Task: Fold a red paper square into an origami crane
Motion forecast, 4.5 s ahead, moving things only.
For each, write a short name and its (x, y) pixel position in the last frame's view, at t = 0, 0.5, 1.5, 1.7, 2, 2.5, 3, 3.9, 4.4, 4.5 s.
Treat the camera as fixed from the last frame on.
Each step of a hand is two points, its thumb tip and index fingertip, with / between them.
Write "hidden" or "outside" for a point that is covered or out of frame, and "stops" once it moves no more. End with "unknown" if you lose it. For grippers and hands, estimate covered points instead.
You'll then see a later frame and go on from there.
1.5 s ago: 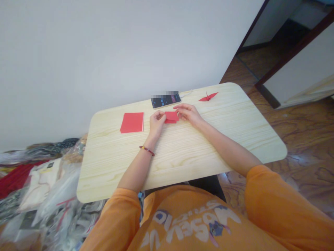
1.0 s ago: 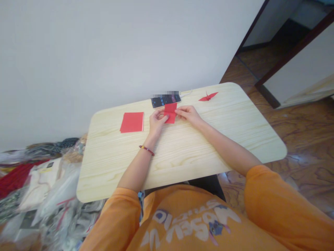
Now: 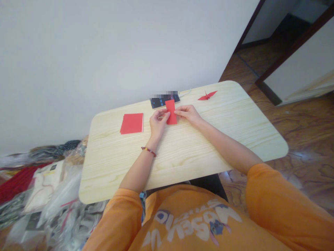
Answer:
red origami paper sheet: (171, 112) (172, 110) (168, 112) (170, 108) (172, 107) (168, 109) (170, 108) (173, 103) (172, 106) (172, 107)
left hand: (170, 113)/(167, 110) (174, 115)/(166, 108) (167, 114)/(165, 110) (165, 112)/(162, 103) (169, 115)/(167, 104) (172, 113)/(156, 101) (173, 114)/(155, 102) (159, 108)/(147, 104) (162, 107)/(163, 107) (163, 107)/(163, 108)
right hand: (173, 112)/(174, 114) (173, 112)/(177, 113) (175, 116)/(173, 114) (175, 110)/(175, 109) (176, 108)/(180, 105) (172, 113)/(177, 103) (174, 112)/(179, 103) (176, 108)/(182, 103) (177, 110)/(178, 103) (177, 110)/(177, 104)

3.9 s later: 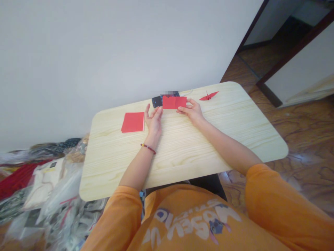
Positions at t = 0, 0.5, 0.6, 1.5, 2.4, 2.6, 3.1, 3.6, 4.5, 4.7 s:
red origami paper sheet: (174, 102) (173, 106) (173, 106) (168, 111) (171, 113) (171, 112) (173, 110) (175, 114) stops
left hand: (160, 107)/(149, 103) (163, 106)/(164, 107) (164, 107)/(164, 108) (173, 115)/(169, 108) (167, 111)/(163, 107) (168, 112)/(164, 106) (171, 114)/(169, 109) (176, 115)/(172, 111) (172, 112)/(166, 109) (173, 113)/(168, 109)
right hand: (177, 107)/(184, 103) (178, 110)/(179, 103) (178, 110)/(178, 104) (176, 116)/(169, 107) (176, 116)/(172, 115) (174, 117)/(173, 115) (177, 109)/(180, 109) (175, 112)/(180, 107) (174, 115)/(175, 108) (174, 114)/(175, 109)

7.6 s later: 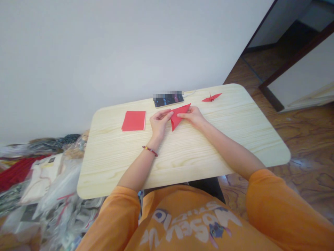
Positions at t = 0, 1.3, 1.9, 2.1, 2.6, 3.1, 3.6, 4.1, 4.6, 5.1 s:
left hand: (173, 112)/(169, 110) (171, 111)/(169, 109) (168, 110)/(163, 107) stops
right hand: (176, 116)/(177, 110) (177, 115)/(178, 110) (178, 111)/(178, 109) (179, 110)/(178, 107) (183, 106)/(185, 107) (189, 102)/(189, 103) (182, 104)/(184, 107) (178, 108)/(178, 109) (179, 102)/(179, 108) (182, 103)/(185, 106)

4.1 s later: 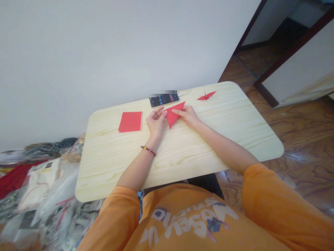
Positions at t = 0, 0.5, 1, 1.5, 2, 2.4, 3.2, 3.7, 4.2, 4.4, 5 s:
red origami paper sheet: (173, 114) (173, 114) (172, 113) (172, 113) (172, 112) (172, 111) (171, 111) (171, 109) (168, 108) (166, 107) (164, 106)
left hand: (168, 111)/(163, 108) (168, 111)/(162, 108) (167, 111)/(161, 108) (167, 111)/(162, 108) (166, 110)/(160, 108) (166, 110)/(160, 108) (164, 108)/(158, 108) (162, 108)/(157, 108) (160, 106)/(154, 108) (159, 106)/(153, 108) (156, 105)/(151, 108)
right hand: (173, 107)/(174, 109) (175, 102)/(175, 107) (178, 102)/(181, 105) (179, 102)/(181, 104) (175, 104)/(176, 109) (173, 104)/(176, 114) (167, 114)/(170, 119) (166, 116)/(170, 121) (165, 117)/(169, 123) stops

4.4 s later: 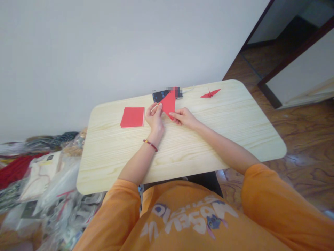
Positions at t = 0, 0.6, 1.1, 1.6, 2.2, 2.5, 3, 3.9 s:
red origami paper sheet: (169, 103) (167, 102) (165, 101) (169, 100) (171, 112) (173, 114) (172, 116) (167, 110)
left hand: (162, 103)/(156, 104) (158, 102)/(153, 104) (156, 101)/(151, 105) (161, 102)/(156, 104) (171, 108)/(168, 107) (174, 110)/(171, 107) (174, 109)/(171, 110) (165, 103)/(162, 105)
right hand: (166, 113)/(173, 121) (165, 114)/(172, 122) (167, 116)/(174, 122) (172, 107)/(176, 108) (177, 108)/(179, 109) (175, 109)/(177, 109) (175, 111)/(177, 111) (178, 102)/(177, 104)

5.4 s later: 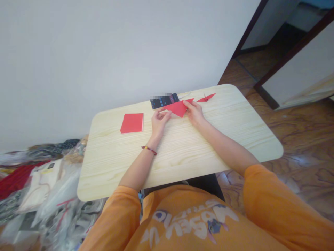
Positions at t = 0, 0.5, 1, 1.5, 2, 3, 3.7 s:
red origami paper sheet: (177, 108) (174, 115) (168, 116) (171, 114) (172, 119) stops
left hand: (170, 111)/(165, 109) (168, 111)/(162, 106) (168, 112)/(164, 107) (174, 119)/(168, 108) (169, 112)/(167, 111) stops
right hand: (183, 100)/(184, 101) (181, 103)/(177, 101) (173, 117)/(173, 115) (173, 114)/(177, 112) (173, 118)/(176, 113) stops

